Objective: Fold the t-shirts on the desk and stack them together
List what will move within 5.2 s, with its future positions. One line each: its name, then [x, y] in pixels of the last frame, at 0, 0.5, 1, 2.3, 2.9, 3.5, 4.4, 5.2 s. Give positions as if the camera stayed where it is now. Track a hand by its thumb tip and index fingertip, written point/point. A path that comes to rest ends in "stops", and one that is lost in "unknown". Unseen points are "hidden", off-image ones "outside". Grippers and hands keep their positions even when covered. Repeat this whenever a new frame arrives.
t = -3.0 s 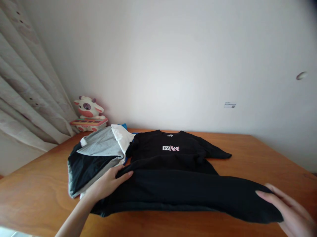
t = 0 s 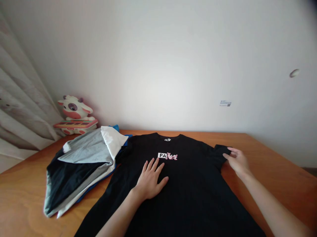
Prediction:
black t-shirt with pink and white print: [171, 184] [171, 183] [171, 180] [171, 175] [170, 176] [171, 176] [178, 172] [176, 167]
right hand: [224, 152]/[227, 148] [206, 156]/[213, 156] [196, 150]/[200, 146] [178, 156]/[177, 156] [177, 157]/[175, 157] [176, 157]/[174, 157] [167, 162]/[164, 162] [166, 164]/[163, 162]

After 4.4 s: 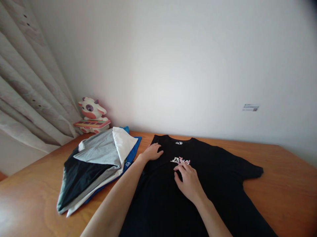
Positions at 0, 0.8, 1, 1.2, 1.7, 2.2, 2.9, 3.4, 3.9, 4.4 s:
black t-shirt with pink and white print: [191, 188] [189, 186] [185, 190] [185, 190] [180, 191] [180, 191] [178, 192] [181, 194] [184, 195] [181, 193]
left hand: [162, 150]/[161, 146] [166, 160]/[164, 152] [165, 163]/[164, 155] [166, 169]/[167, 160] [167, 169]/[167, 160] [167, 168]/[167, 160] [167, 169]/[168, 161] [167, 169]/[167, 161] [184, 159]/[183, 154] [195, 158]/[192, 146]
right hand: [177, 172]/[174, 171] [175, 173]/[172, 171] [175, 173]/[172, 170] [179, 168]/[176, 165] [252, 172]/[260, 174] [234, 156]/[231, 161] [217, 157]/[217, 157] [212, 185]/[202, 172] [220, 168]/[215, 166] [220, 172]/[216, 166]

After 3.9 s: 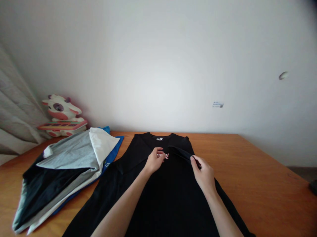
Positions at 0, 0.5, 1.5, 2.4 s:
black t-shirt with pink and white print: [161, 186] [160, 184] [159, 182] [160, 178]
left hand: [165, 154]/[163, 149] [174, 152]/[172, 142] [171, 150]/[176, 147] [190, 147]/[188, 142]
right hand: [192, 158]/[190, 157] [193, 161]/[190, 157] [194, 161]/[192, 161] [186, 165]/[188, 158]

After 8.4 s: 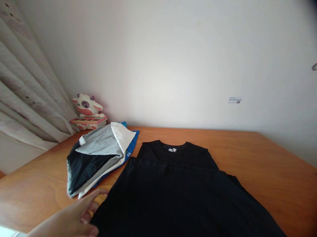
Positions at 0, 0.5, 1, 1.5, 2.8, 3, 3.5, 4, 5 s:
black t-shirt with pink and white print: [174, 193] [175, 192] [179, 185] [177, 184] [175, 180] [175, 180] [175, 180] [175, 178] [196, 173]

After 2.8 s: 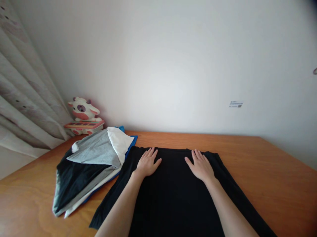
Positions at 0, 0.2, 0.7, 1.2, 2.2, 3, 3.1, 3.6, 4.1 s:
black t-shirt with pink and white print: [174, 191] [174, 191] [174, 191] [175, 189] [197, 186] [263, 202] [266, 202] [287, 203] [313, 205]
left hand: [160, 158]/[157, 150] [150, 157]/[147, 149] [147, 156]/[140, 148] [152, 164]/[144, 155] [184, 194]/[181, 191] [180, 188]/[183, 181] stops
right hand: [186, 157]/[192, 150] [195, 156]/[201, 150] [200, 155]/[206, 151] [194, 161]/[192, 157] [186, 185]/[185, 169] [223, 186]/[224, 173] unknown

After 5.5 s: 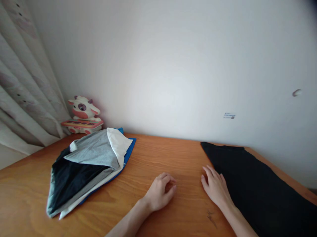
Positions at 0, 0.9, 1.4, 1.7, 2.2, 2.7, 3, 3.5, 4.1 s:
grey t-shirt: [94, 151] [94, 151] [94, 151] [94, 151] [109, 148] [134, 151] [133, 156] stops
plain black t-shirt: [72, 177] [72, 177] [72, 177] [72, 177] [72, 177] [72, 177] [72, 177] [91, 162] [90, 161]
left hand: [175, 187]/[177, 183] [154, 174]/[156, 170] [143, 165]/[144, 159] [93, 161]/[87, 168] [101, 135]/[103, 141] [137, 153]/[132, 153] [104, 152]/[94, 155] [103, 149]/[103, 147] [113, 150]/[108, 144]
right hand: [203, 175]/[202, 167] [177, 176]/[180, 180] unknown

